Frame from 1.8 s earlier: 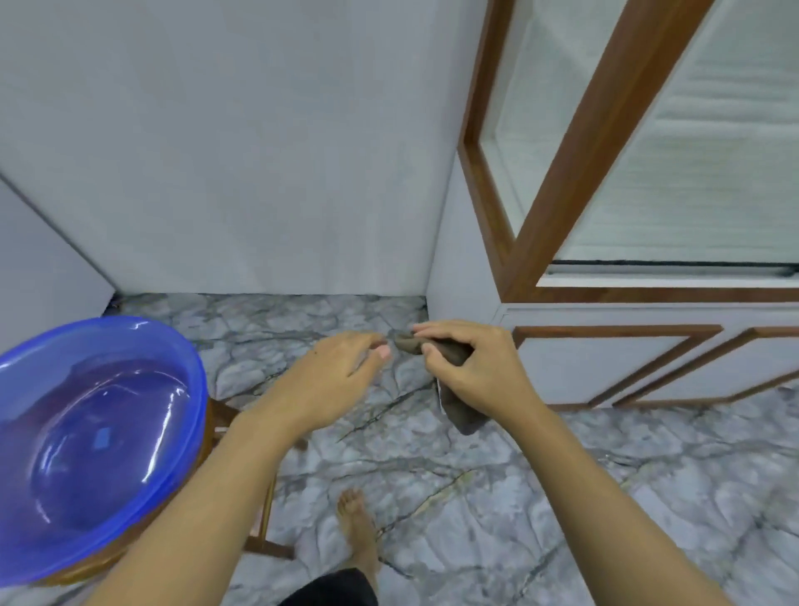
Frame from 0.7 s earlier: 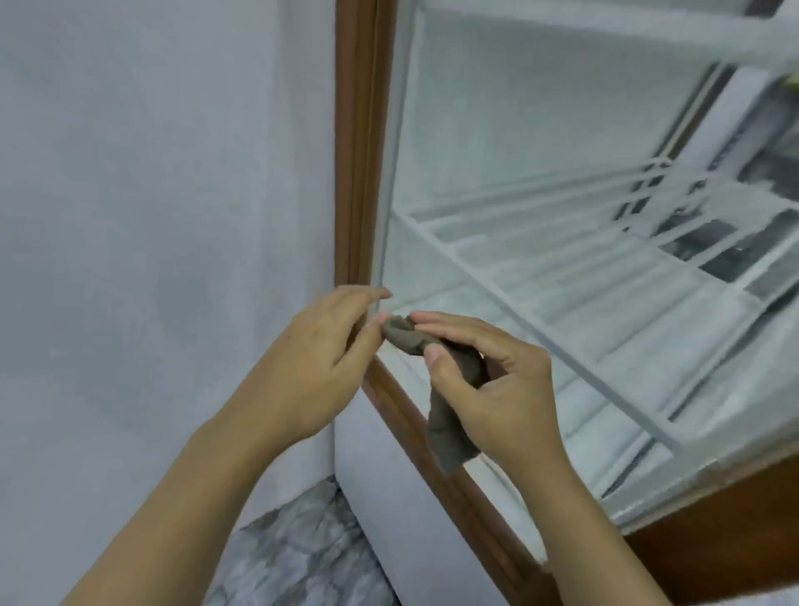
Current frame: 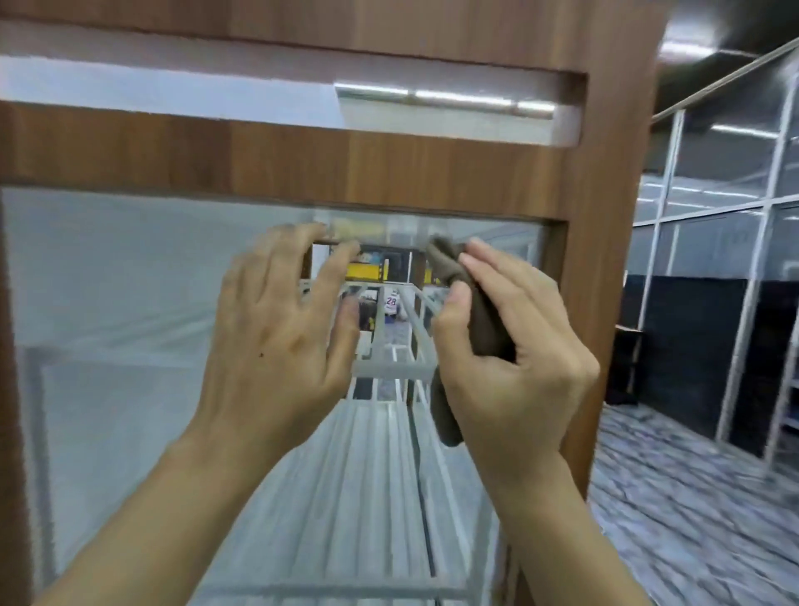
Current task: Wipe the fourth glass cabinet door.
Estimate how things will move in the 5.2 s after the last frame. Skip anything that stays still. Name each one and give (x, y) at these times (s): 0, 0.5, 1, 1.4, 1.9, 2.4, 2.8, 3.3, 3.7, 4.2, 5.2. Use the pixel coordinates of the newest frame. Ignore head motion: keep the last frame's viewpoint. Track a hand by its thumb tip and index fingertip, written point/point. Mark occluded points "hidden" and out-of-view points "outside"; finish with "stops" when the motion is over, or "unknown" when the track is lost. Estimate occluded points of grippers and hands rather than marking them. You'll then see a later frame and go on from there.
dark gray cleaning cloth: (472, 331) (446, 308) (448, 305) (439, 323) (459, 294) (432, 326) (436, 321) (411, 371) (400, 389) (444, 395) (376, 294)
left hand: (342, 293)/(333, 248) (295, 327)/(285, 257) (292, 329)/(283, 257) (292, 329)/(284, 257) (295, 327)/(284, 256) (294, 324)/(285, 256) (295, 325)/(284, 255) (296, 327)/(286, 256) (293, 326)/(285, 257) (290, 326)/(287, 260) (207, 332)/(192, 262)
right hand: (470, 288)/(473, 258) (430, 322)/(451, 266) (424, 320)/(439, 252) (425, 316)/(437, 261) (448, 281)/(475, 231) (416, 322)/(433, 266) (418, 320)/(433, 261) (391, 386)/(390, 328) (388, 402)/(387, 344) (425, 388)/(434, 332) (363, 284)/(386, 228)

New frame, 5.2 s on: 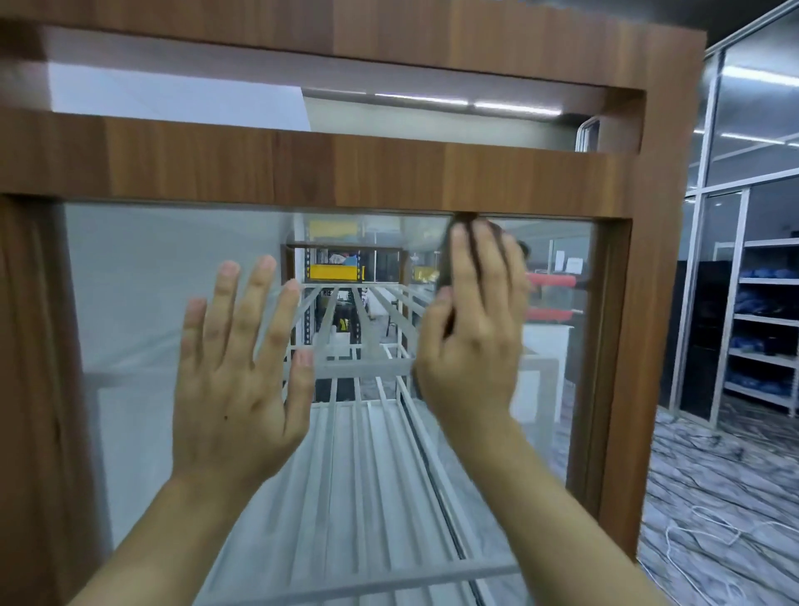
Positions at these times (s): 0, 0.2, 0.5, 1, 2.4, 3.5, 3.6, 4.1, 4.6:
dark gray cleaning cloth: (462, 294) (429, 377) (388, 356) (398, 403) (398, 407) (312, 329) (295, 417) (335, 362) (349, 314)
left hand: (298, 342)/(281, 273) (296, 343)/(280, 272) (295, 343)/(280, 273) (297, 341)/(282, 273) (194, 348)/(184, 281) (182, 357)/(151, 285) stops
right hand: (451, 285)/(467, 231) (413, 387)/(411, 331) (374, 368)/(372, 310) (392, 420)/(376, 363) (388, 419)/(380, 365) (290, 345)/(294, 280) (289, 443)/(271, 380) (321, 378)/(314, 319) (340, 311)/(348, 249)

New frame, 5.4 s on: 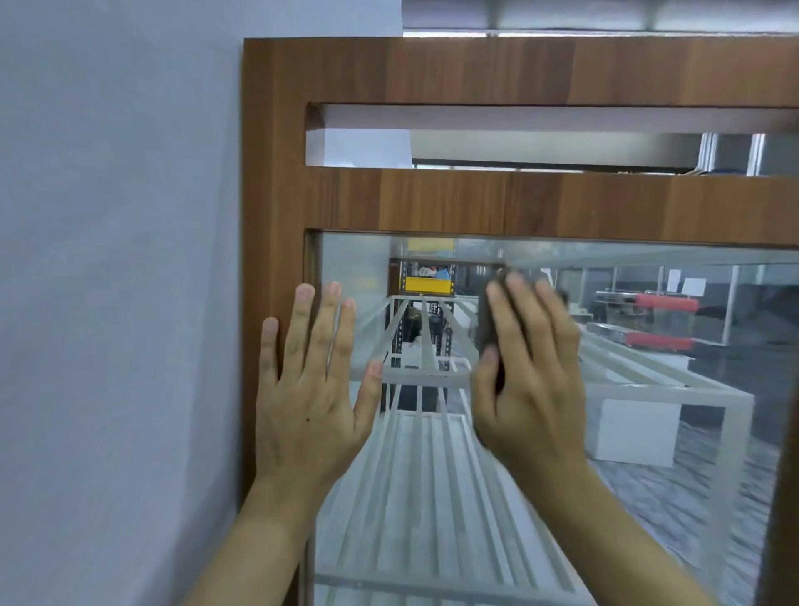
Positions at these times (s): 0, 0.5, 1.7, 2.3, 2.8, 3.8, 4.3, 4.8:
dark gray cleaning cloth: (514, 340) (488, 303) (452, 342) (402, 348) (380, 350) (353, 425) (347, 572) (372, 601)
left hand: (367, 356)/(337, 292) (364, 356)/(337, 294) (340, 351)/(310, 291) (321, 351)/(296, 288) (303, 354)/(284, 292) (290, 387)/(283, 330) (290, 443)/(283, 387) (295, 456)/(279, 398)
right hand: (501, 340)/(509, 284) (467, 308)/(484, 251) (440, 346)/(445, 289) (385, 372)/(386, 309) (370, 371)/(363, 311) (344, 450)/(336, 388) (348, 604)/(324, 542) outside/(347, 572)

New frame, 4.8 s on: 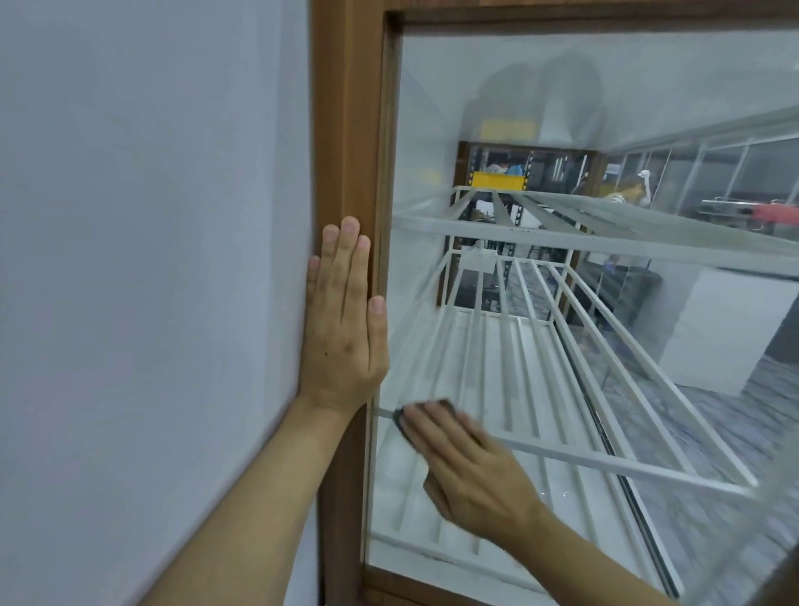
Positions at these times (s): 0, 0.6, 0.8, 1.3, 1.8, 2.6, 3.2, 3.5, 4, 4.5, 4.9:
dark gray cleaning cloth: (431, 429) (474, 321) (450, 444) (494, 458) (531, 442) (505, 424) (597, 432) (585, 386) (596, 449) (614, 466) (594, 442)
left hand: (368, 292)/(352, 234) (369, 293)/(352, 235) (365, 294)/(353, 240) (423, 368)/(421, 319) (430, 365)/(421, 319) (447, 365)/(424, 319) (447, 366)/(427, 320) (467, 367)/(450, 321) (514, 374)/(506, 323) (507, 373)/(501, 324) (506, 374)/(505, 323)
right hand: (435, 451)/(410, 404) (451, 341)/(463, 279) (453, 469)/(430, 419) (495, 477)/(473, 427) (527, 460)/(510, 405) (499, 442)/(493, 388) (580, 445)/(579, 390) (570, 405)/(578, 348) (584, 461)/(578, 405) (601, 481)/(589, 425) (586, 458)/(571, 400)

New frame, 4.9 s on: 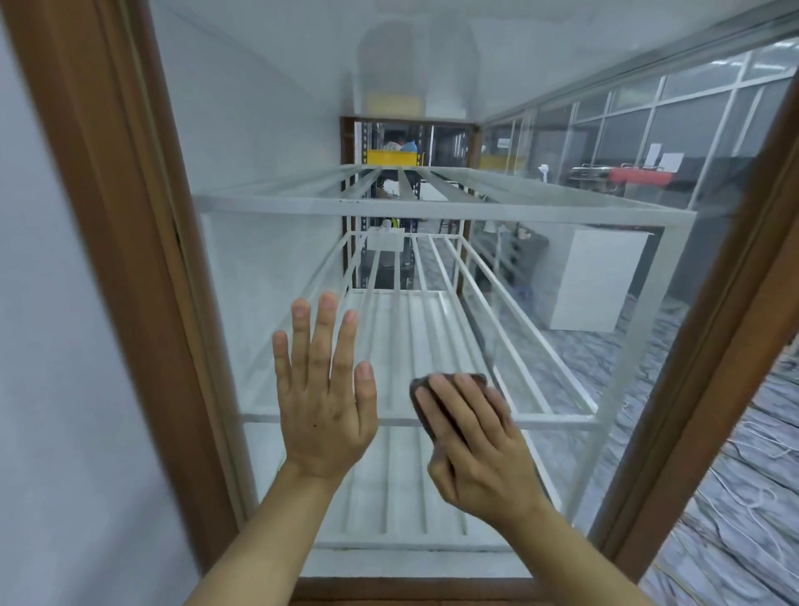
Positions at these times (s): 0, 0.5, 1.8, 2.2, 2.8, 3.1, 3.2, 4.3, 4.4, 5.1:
dark gray cleaning cloth: (449, 407) (447, 392) (512, 399) (501, 365) (580, 409) (542, 334) (545, 404) (635, 365) (656, 302) (567, 525)
left hand: (357, 357)/(343, 303) (323, 353)/(304, 302) (415, 347)/(398, 295) (416, 348)/(397, 296) (418, 348)/(399, 296) (416, 348)/(397, 297) (415, 348)/(396, 298) (487, 384)/(491, 337) (485, 383)/(486, 334) (491, 491)/(482, 451)
right hand: (446, 424)/(424, 371) (439, 408)/(422, 354) (503, 417)/(496, 361) (485, 385)/(489, 325) (551, 420)/(560, 367) (518, 354)/(539, 292) (523, 419)/(528, 364) (611, 373)/(631, 319) (644, 312)/(679, 252) (561, 523)/(584, 483)

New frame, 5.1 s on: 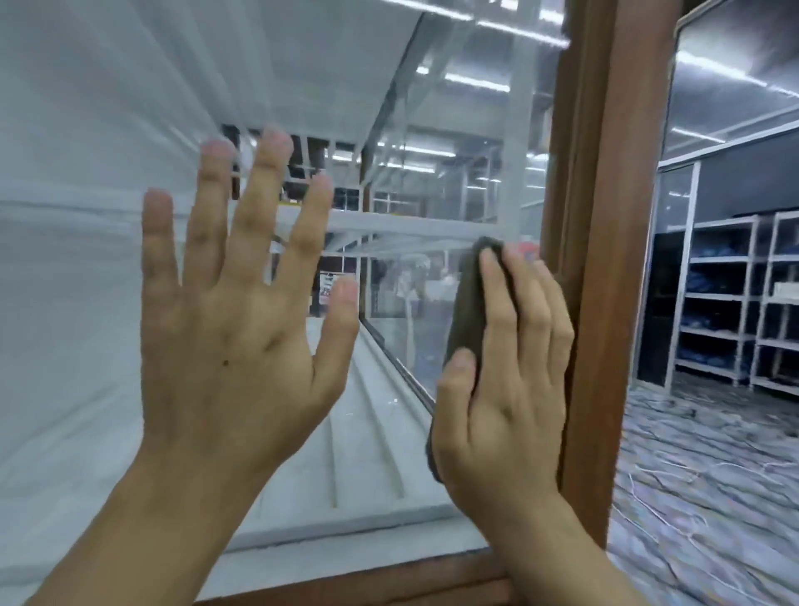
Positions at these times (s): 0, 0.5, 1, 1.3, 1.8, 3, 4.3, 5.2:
dark gray cleaning cloth: (481, 350) (472, 479) (471, 468) (457, 300) (361, 383) (367, 277) (301, 341) (250, 331)
left hand: (330, 261)/(302, 162) (310, 368)/(278, 259) (312, 368)/(277, 261) (307, 365)/(280, 259) (164, 321)/(138, 212) (164, 341)/(140, 225) (25, 373)/outside (20, 375)/outside
right hand: (469, 347)/(493, 260) (453, 476)/(473, 382) (454, 457)/(471, 364) (442, 302)/(465, 202) (340, 394)/(349, 289) (330, 269)/(388, 178) (256, 329)/(304, 228) (194, 326)/(254, 218)

